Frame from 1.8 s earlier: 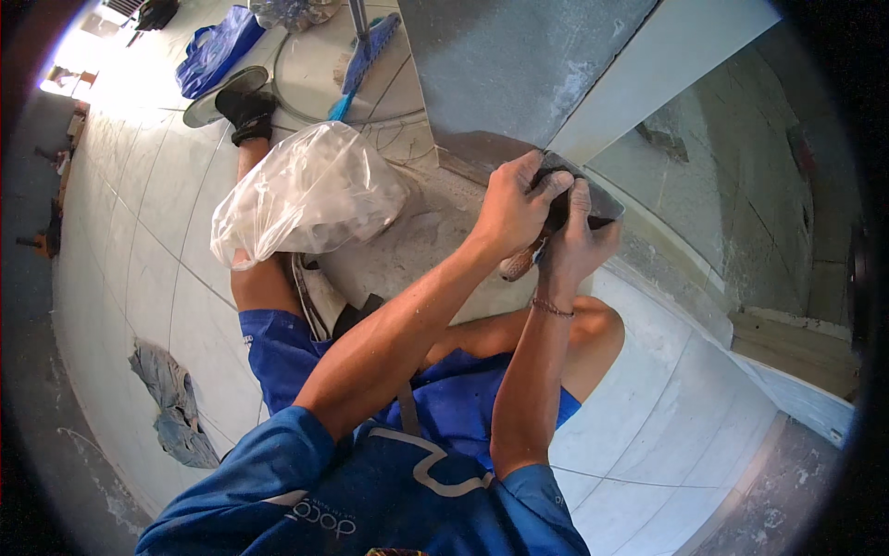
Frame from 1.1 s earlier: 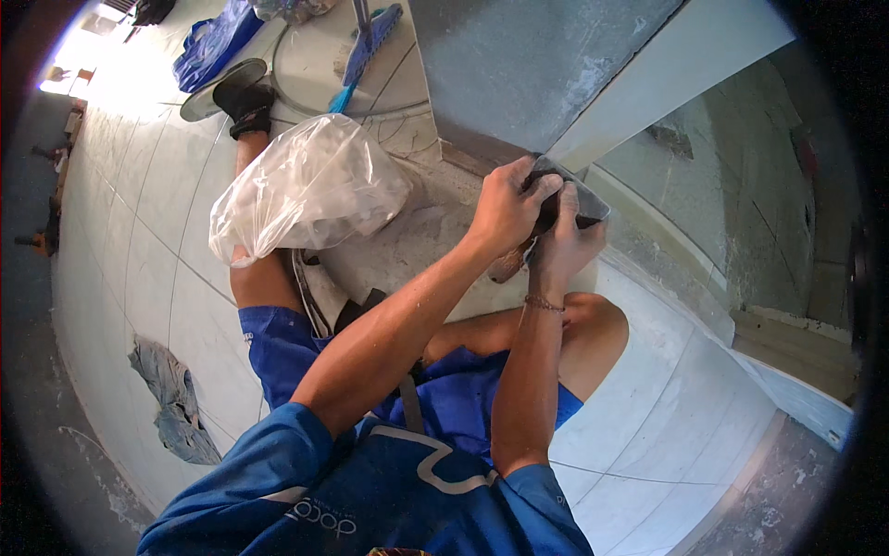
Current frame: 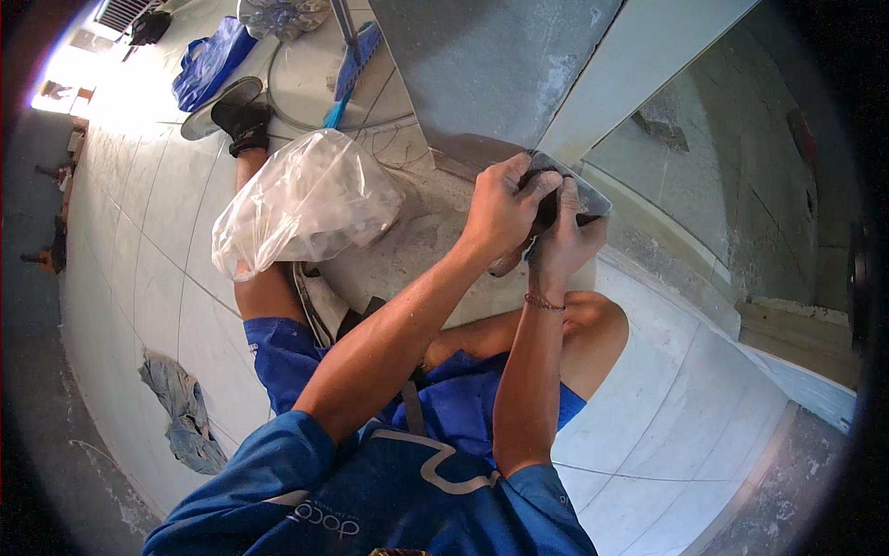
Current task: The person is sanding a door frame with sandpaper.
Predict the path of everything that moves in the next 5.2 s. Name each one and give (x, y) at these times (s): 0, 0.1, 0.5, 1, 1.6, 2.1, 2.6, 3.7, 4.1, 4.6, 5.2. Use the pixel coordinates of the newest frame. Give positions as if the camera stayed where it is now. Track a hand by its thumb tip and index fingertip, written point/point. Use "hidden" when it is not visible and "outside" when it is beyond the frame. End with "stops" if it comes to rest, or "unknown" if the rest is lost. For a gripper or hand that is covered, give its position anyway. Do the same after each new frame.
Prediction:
right hand: (572, 179)/(572, 185) (576, 179)/(576, 186) (571, 176)/(572, 181) (573, 182)/(575, 187) (560, 183)/(563, 189) (566, 179)/(570, 183) (552, 178)/(559, 183) (575, 172)/(579, 176) (569, 173)/(573, 180) (566, 175)/(574, 183) (564, 183)/(568, 186)

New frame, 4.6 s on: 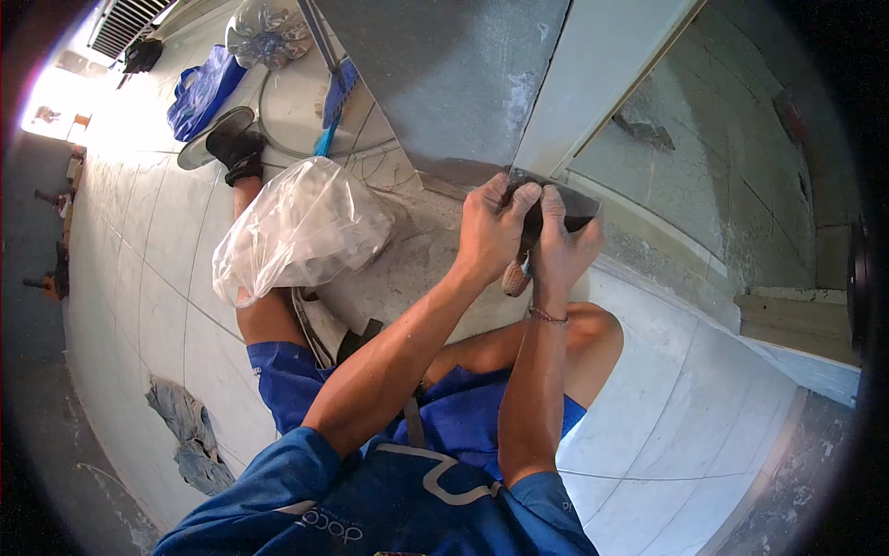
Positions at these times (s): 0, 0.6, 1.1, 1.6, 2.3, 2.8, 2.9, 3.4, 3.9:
metal scraper with wooden handle: (535, 220) (535, 223) (522, 228) (521, 224) (523, 226) (512, 230) stops
left hand: (531, 188)/(529, 199) (532, 194)/(521, 204) (521, 201)/(516, 207) (518, 199)/(519, 199) (522, 200)/(516, 204) (510, 206)/(506, 209) stops
right hand: (550, 188)/(559, 195) (549, 195)/(555, 198) (537, 201)/(544, 205) (537, 195)/(544, 202) (538, 199)/(547, 199) (525, 205)/(533, 207) stops

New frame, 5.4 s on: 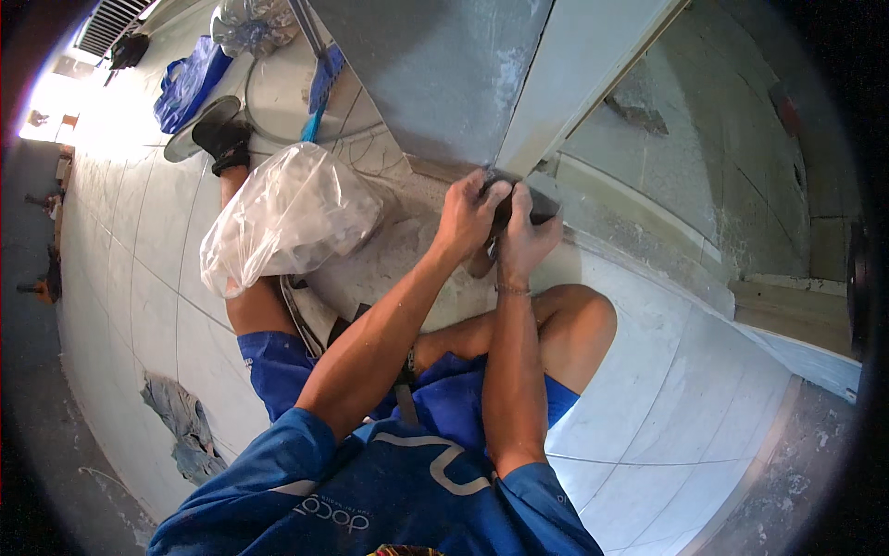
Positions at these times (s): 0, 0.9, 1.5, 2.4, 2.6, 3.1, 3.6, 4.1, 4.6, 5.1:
metal scraper with wooden handle: (503, 213) (502, 211) (515, 205) (511, 210) (510, 207) (516, 207) (515, 209) (522, 206) (518, 201) (529, 198)
left hand: (501, 185)/(501, 186) (504, 188)/(505, 192) (511, 180)/(507, 186) (510, 184)/(506, 188) (510, 182)/(504, 189) (513, 181)/(503, 189) (520, 180)/(507, 187) (517, 182)/(516, 183) (517, 168)/(518, 173) (526, 169)/(524, 174)
right hand: (522, 187)/(529, 188) (520, 189)/(527, 196) (531, 182)/(536, 188) (530, 184)/(537, 189) (528, 181)/(534, 183) (534, 182)/(540, 185) (533, 182)/(540, 184) (539, 180)/(544, 183) (542, 168)/(547, 177) (553, 168)/(556, 176)

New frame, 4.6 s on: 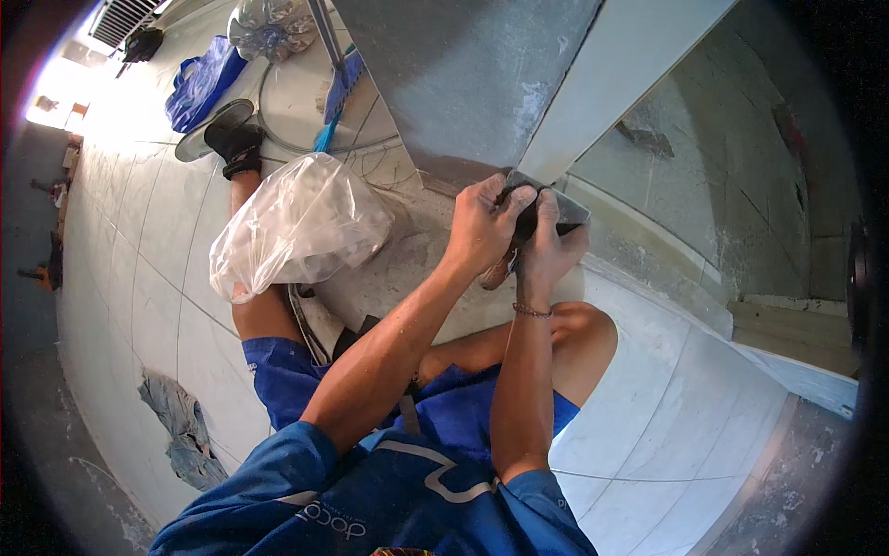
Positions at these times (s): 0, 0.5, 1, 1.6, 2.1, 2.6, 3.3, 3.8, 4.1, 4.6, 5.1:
metal scraper with wooden handle: (526, 221) (537, 219) (524, 224) (549, 246) (515, 251) (494, 263) (498, 249) (498, 242) (502, 242) (518, 237) (542, 231)
left hand: (527, 190)/(527, 194) (535, 191)/(533, 195) (525, 197)/(523, 198) outside outside (444, 400)/(455, 389) (497, 215)/(504, 220) (495, 205)/(502, 213) (499, 204)/(505, 209) (511, 189)/(519, 200) (542, 162)/(549, 179)
right hand: (551, 191)/(555, 199) (562, 191)/(563, 199) (546, 192)/(552, 201) (574, 217)/(572, 218) (534, 214)/(536, 219) (503, 233)/(508, 232) (515, 218)/(515, 221) (515, 213)/(514, 212) (520, 212)/(516, 210) (538, 199)/(536, 203) (577, 184)/(579, 179)

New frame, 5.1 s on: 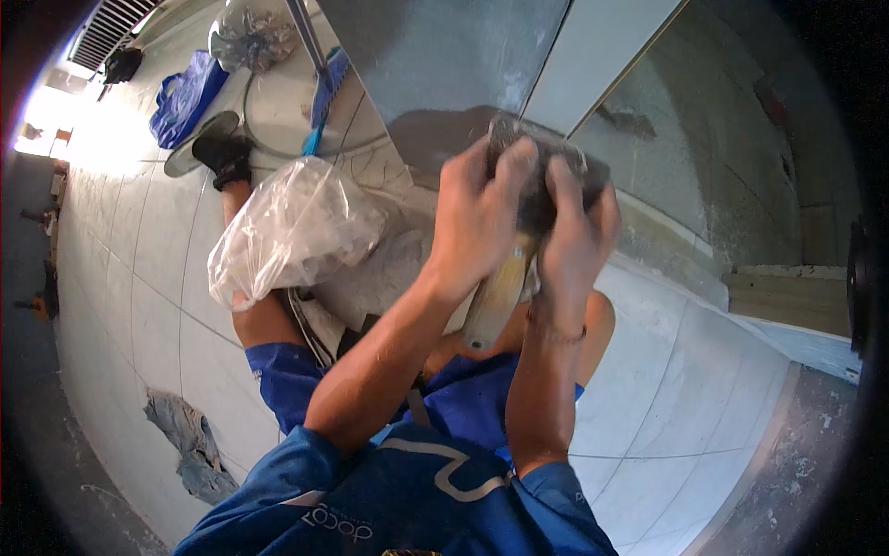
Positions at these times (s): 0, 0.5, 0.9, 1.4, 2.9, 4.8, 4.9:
metal scraper with wooden handle: (533, 214) (501, 235) (508, 228) (512, 226) (502, 216) (514, 199) (520, 189)
left hand: (528, 147)/(537, 163) (503, 207)/(502, 205) (509, 200)/(506, 201) (513, 203)/(511, 197) (501, 191)/(499, 198) (507, 174)/(502, 187) (514, 167)/(505, 180)
right hand: (564, 166)/(566, 161) (510, 210)/(529, 209) (518, 202)/(536, 205) (523, 199)/(539, 203) (518, 199)/(528, 200) (536, 181)/(545, 190) (542, 175)/(552, 186)

